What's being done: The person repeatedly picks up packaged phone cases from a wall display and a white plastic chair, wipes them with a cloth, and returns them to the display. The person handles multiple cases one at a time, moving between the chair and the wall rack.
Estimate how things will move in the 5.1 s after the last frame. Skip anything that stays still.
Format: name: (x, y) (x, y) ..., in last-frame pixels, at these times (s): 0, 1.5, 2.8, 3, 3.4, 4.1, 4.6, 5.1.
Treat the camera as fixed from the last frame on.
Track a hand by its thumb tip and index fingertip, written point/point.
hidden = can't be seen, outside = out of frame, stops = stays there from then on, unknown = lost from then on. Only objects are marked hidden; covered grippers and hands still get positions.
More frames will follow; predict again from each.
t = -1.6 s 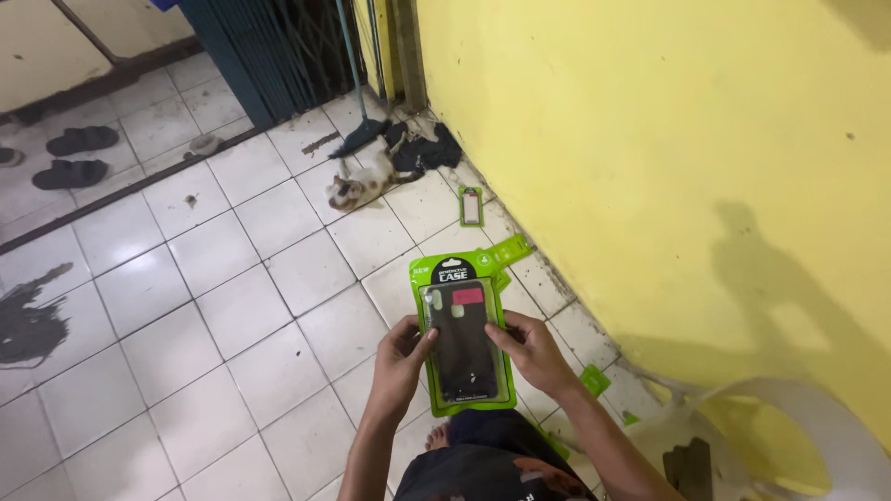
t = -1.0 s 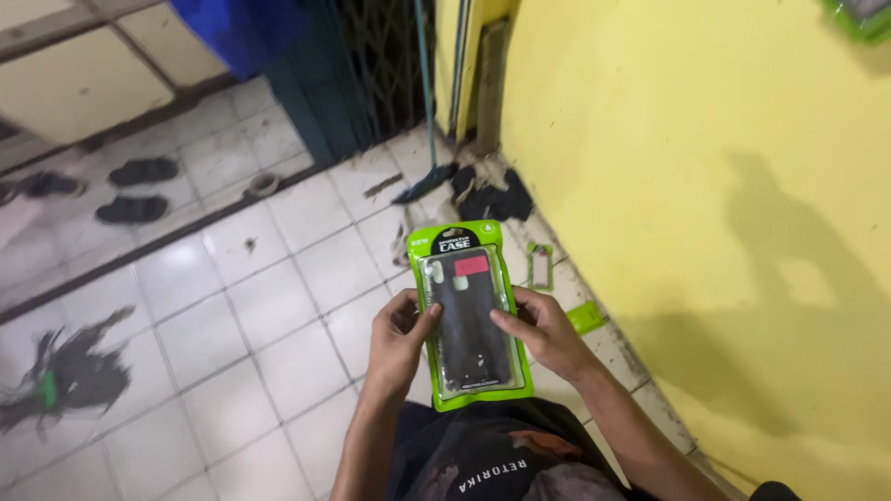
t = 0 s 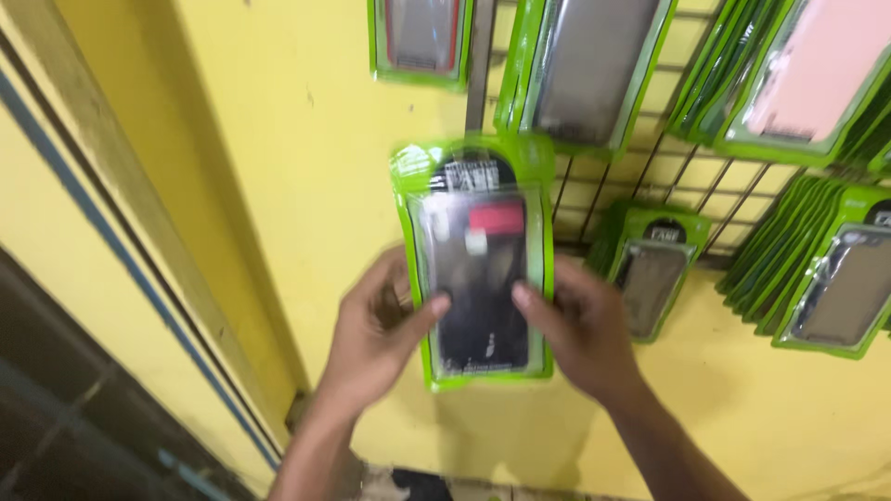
left hand: (443, 300)/(434, 246) (350, 341)/(353, 335) outside outside outside outside outside outside
right hand: (518, 293)/(507, 270) (397, 380)/(404, 335) outside outside outside outside outside outside

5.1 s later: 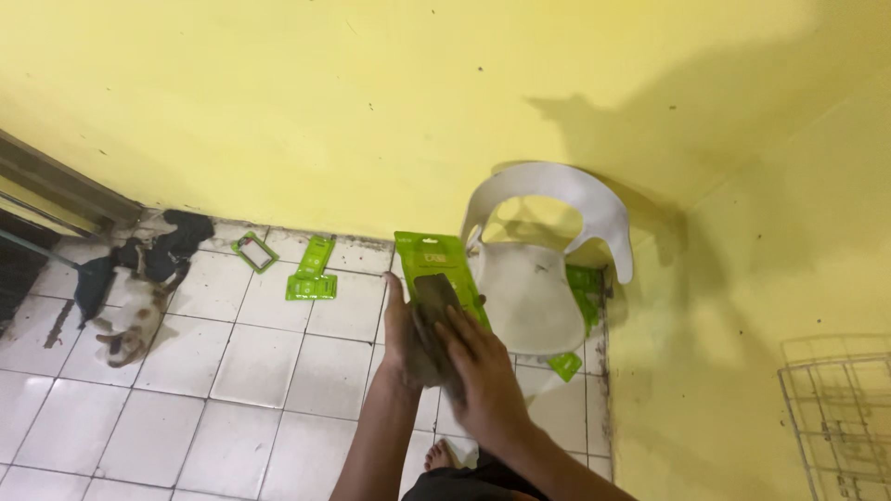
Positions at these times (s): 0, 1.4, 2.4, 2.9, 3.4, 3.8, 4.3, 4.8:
packaged orange phone case: (439, 285) (436, 337) (402, 374) (220, 384) (8, 340) outside outside hidden
dark grey wiping cloth: (434, 323) (465, 298) (507, 268) stops
left hand: (384, 279)/(450, 271) (409, 290)/(436, 290) (351, 337)/(380, 338) (148, 410)/(150, 400) outside outside outside unknown
right hand: (450, 370)/(449, 322) (477, 318)/(486, 289) (403, 333)/(402, 339) (205, 369)/(215, 367) outside/(2, 337) outside outside unknown

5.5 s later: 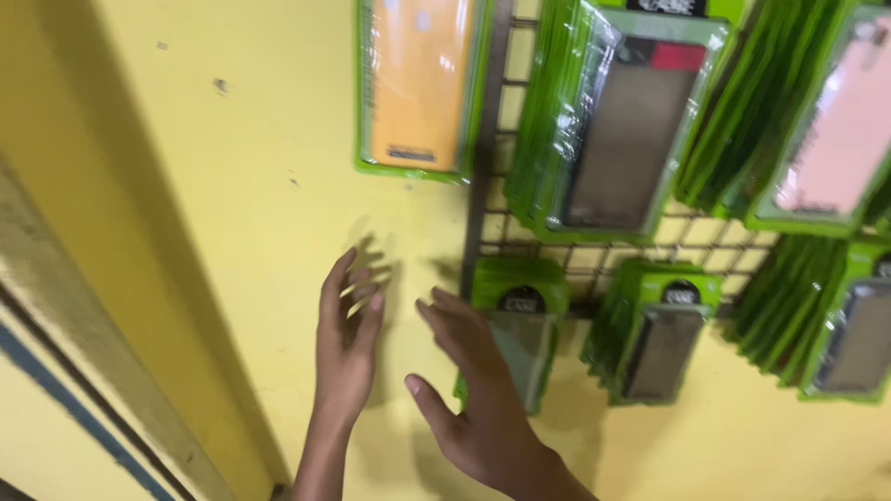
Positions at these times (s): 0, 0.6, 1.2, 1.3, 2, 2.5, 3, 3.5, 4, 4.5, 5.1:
left hand: (378, 297)/(349, 255) (496, 484)/(497, 455) outside outside outside outside outside outside outside outside outside
right hand: (415, 377)/(425, 302) outside/(650, 491) outside outside outside outside outside outside outside outside outside

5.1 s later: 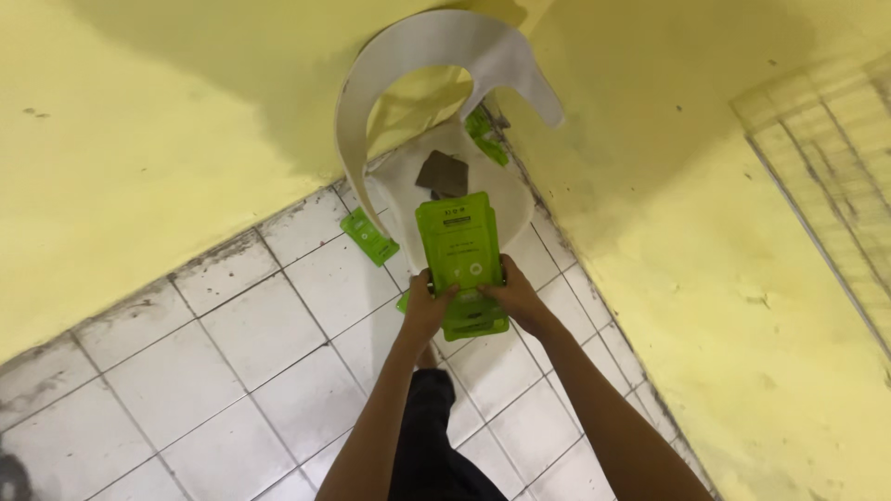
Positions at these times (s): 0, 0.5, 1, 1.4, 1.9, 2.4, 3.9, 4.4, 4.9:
green phone case package: (458, 248) (462, 169) (478, 62) stops
green phone case package: (476, 323) (489, 190) hidden hidden hidden hidden hidden hidden hidden
packaged black phone case with pale label: (369, 235) (369, 235) (369, 235) (369, 235) (369, 235) (411, 190) (466, 346) (566, 336) (668, 202)
green phone case pouch: (404, 302) (404, 302) (404, 302) (404, 302) (404, 302) (404, 302) (467, 408) (539, 396) (555, 177)
left hand: (452, 288)/(437, 272) (456, 229)/(427, 207) (436, 286)/(433, 277) (381, 289)/(369, 278) (362, 252)/(350, 241) (395, 209)/(379, 196) (441, 359)/(428, 347) (515, 345)/(501, 330) (498, 226)/(530, 219)
right hand: (476, 287)/(484, 260) (474, 221)/(480, 203) (481, 283)/(478, 270) (424, 282)/(425, 272) (394, 245)/(398, 237) (417, 200)/(433, 187) (480, 380)/(483, 363) (543, 357)/(544, 352) (635, 251)/(636, 238)

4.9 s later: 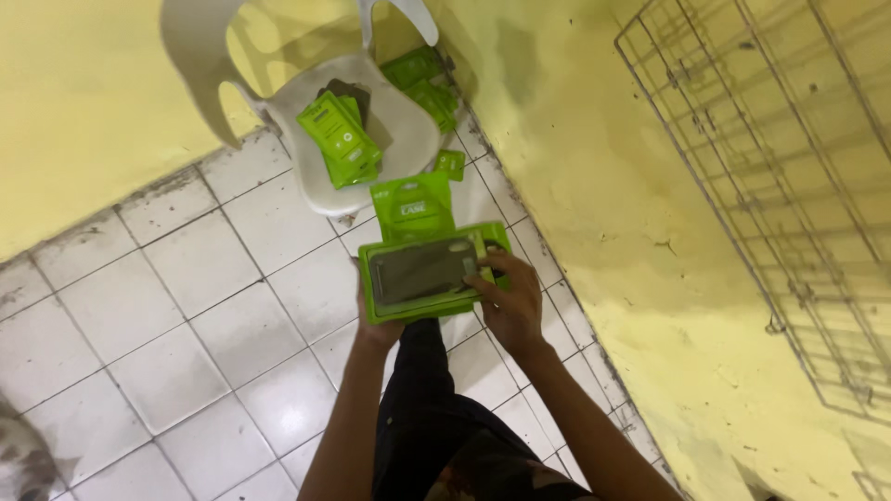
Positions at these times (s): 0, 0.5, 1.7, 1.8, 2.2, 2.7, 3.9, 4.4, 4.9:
packaged black phone case with pale label: (432, 273) (424, 116) (441, 67) (441, 67) (440, 64) (443, 78) (346, 131) (341, 130) (363, 176)
green phone case pouch: (414, 212) (372, 137) (386, 122) (386, 120) (390, 117) hidden hidden hidden (269, 176)
left hand: (356, 265)/(400, 251) (397, 208)/(379, 182) (426, 182)/(397, 149) (429, 182)/(399, 148) (434, 183)/(408, 147) (436, 186)/(411, 152) (354, 182)/(326, 174) (360, 177)/(328, 161) (383, 201)/(375, 183)
right hand: (478, 291)/(471, 281) (485, 179)/(496, 150) (473, 112)/(460, 108) (472, 115)/(461, 111) (470, 120)/(463, 109) (470, 120)/(466, 120) (419, 189)/(415, 176) (378, 173)/(377, 154) (398, 187)/(395, 180)

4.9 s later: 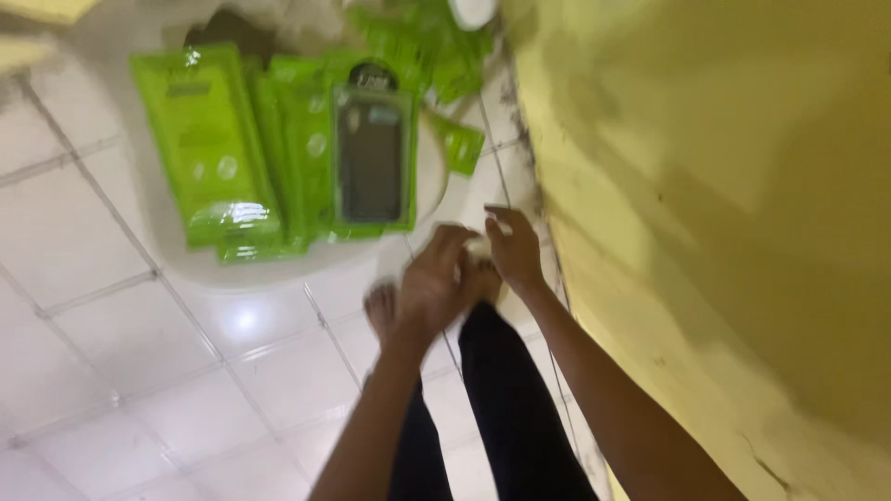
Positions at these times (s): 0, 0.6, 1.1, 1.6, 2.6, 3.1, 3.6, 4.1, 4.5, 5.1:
green phone case pouch: (457, 143) (457, 143) (457, 143) (479, 201) (434, 178) (352, 198) (365, 202) hidden hidden hidden
green phone case pouch: hidden (347, 78) (456, 118) (491, 125) (491, 174) (365, 288) (387, 271) hidden hidden hidden
clear phone case in plastic wrap: hidden (367, 171) (367, 171) (386, 163) (412, 154) hidden hidden hidden hidden hidden
small stack of green packages: hidden (496, 110) (496, 110) (496, 110) (496, 110) (496, 110) (496, 110) (496, 110) (515, 158) (525, 189)
left hand: (459, 255)/(461, 226) (452, 178)/(421, 159) (450, 135)/(429, 105) (429, 155)/(384, 135) (423, 172)/(420, 156) (397, 309)/(338, 298) (450, 282)/(424, 264) (506, 152)/(495, 145) (496, 174)/(474, 149) (494, 160)/(480, 130)
right hand: (483, 216)/(482, 201) (477, 173)/(483, 156) (483, 106)/(503, 95) (492, 133)/(509, 116) (501, 200)/(522, 165) (558, 255)/(549, 219) (510, 237)/(505, 211) (538, 155)/(534, 152) (524, 174)/(534, 171) (517, 182)/(521, 177)

